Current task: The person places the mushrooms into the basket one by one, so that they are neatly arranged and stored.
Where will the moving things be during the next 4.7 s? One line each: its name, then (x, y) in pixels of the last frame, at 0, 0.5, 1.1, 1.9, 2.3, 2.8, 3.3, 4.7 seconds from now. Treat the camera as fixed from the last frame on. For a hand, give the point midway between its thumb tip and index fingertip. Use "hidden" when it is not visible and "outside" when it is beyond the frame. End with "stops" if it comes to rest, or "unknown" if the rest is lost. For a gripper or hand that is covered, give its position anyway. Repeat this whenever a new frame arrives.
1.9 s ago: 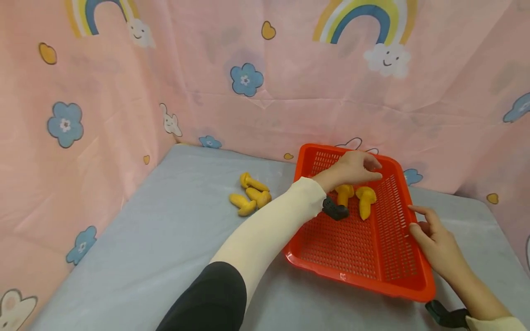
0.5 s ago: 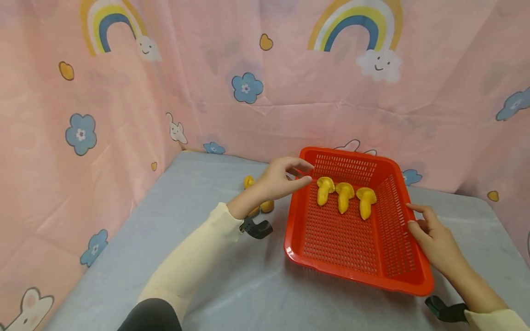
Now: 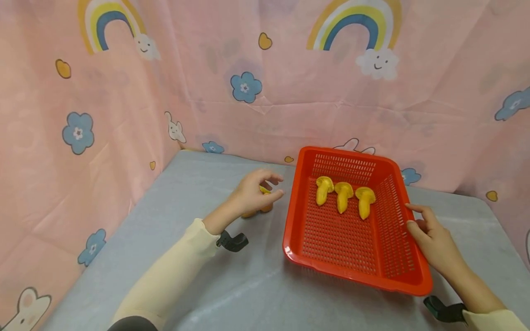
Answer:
yellow toy mushroom: (248, 214) (248, 211) (249, 207) (248, 206) (245, 202) (249, 192) (267, 187) (330, 201)
left hand: (290, 187) (268, 202) (261, 207) (259, 208) (254, 203) (257, 198) (273, 192) (336, 205)

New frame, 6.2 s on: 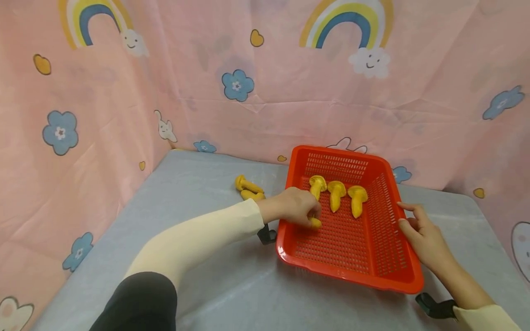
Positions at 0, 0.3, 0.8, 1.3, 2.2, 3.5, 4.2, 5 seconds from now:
left hand: (323, 224) (322, 226) (320, 230) (320, 228) (317, 200) (274, 192) (267, 197) (267, 200)

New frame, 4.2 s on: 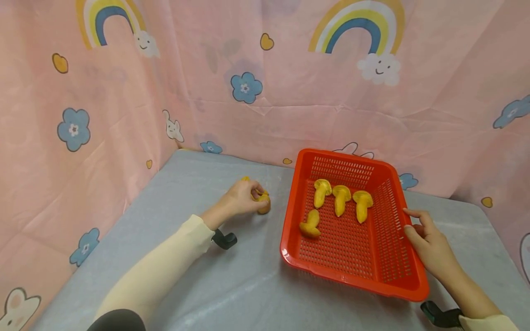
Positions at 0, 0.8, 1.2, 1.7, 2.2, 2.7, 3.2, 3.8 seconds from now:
yellow toy mushroom with thick cap: (263, 203) (263, 202) (263, 202) (262, 200) (259, 196) (257, 189) (265, 182) (290, 177)
left hand: (272, 199) (272, 202) (271, 202) (271, 205) (270, 202) (268, 198) (273, 191) (299, 186)

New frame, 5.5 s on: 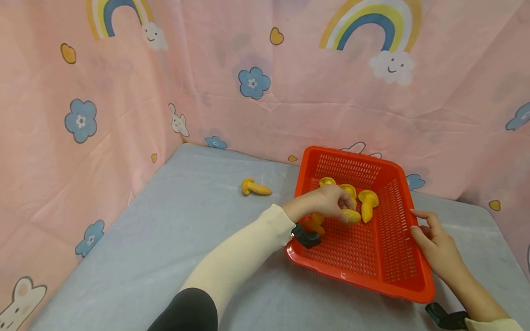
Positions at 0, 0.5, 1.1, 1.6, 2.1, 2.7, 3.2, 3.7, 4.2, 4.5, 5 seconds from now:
yellow toy mushroom with thick cap: (349, 213) (344, 225) (340, 229) (338, 230) stops
left hand: (356, 216) (350, 227) (348, 230) (346, 231) (347, 232) (354, 210) (342, 194) (321, 181) (298, 178) (284, 178) (267, 176)

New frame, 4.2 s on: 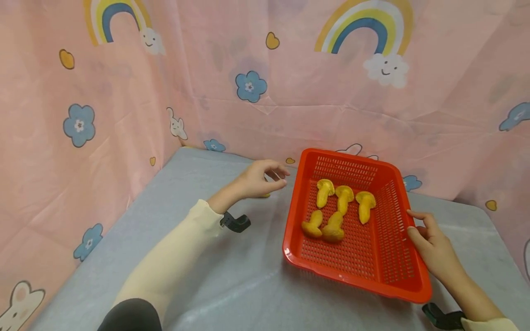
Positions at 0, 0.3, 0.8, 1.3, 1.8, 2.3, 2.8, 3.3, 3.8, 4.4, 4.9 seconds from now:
yellow toy mushroom with long stem: (253, 189) (253, 189) (253, 189) (253, 189) (256, 190) (254, 193) (253, 188) (264, 181) (297, 177) (325, 185) (359, 199)
left hand: (295, 180) (281, 179) (264, 178) (257, 179) (256, 182) (254, 183) (255, 177) (266, 169) (297, 164) (328, 169) (363, 183)

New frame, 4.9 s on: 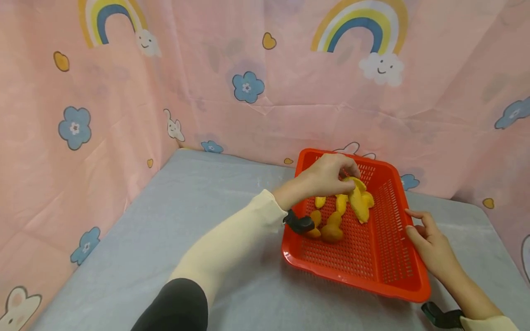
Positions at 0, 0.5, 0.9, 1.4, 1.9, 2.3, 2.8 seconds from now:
yellow toy mushroom with long stem: (357, 200) (373, 216) (371, 226) (367, 232) (363, 233) stops
left hand: (361, 182) (380, 199) (381, 212) (377, 218) (374, 219) stops

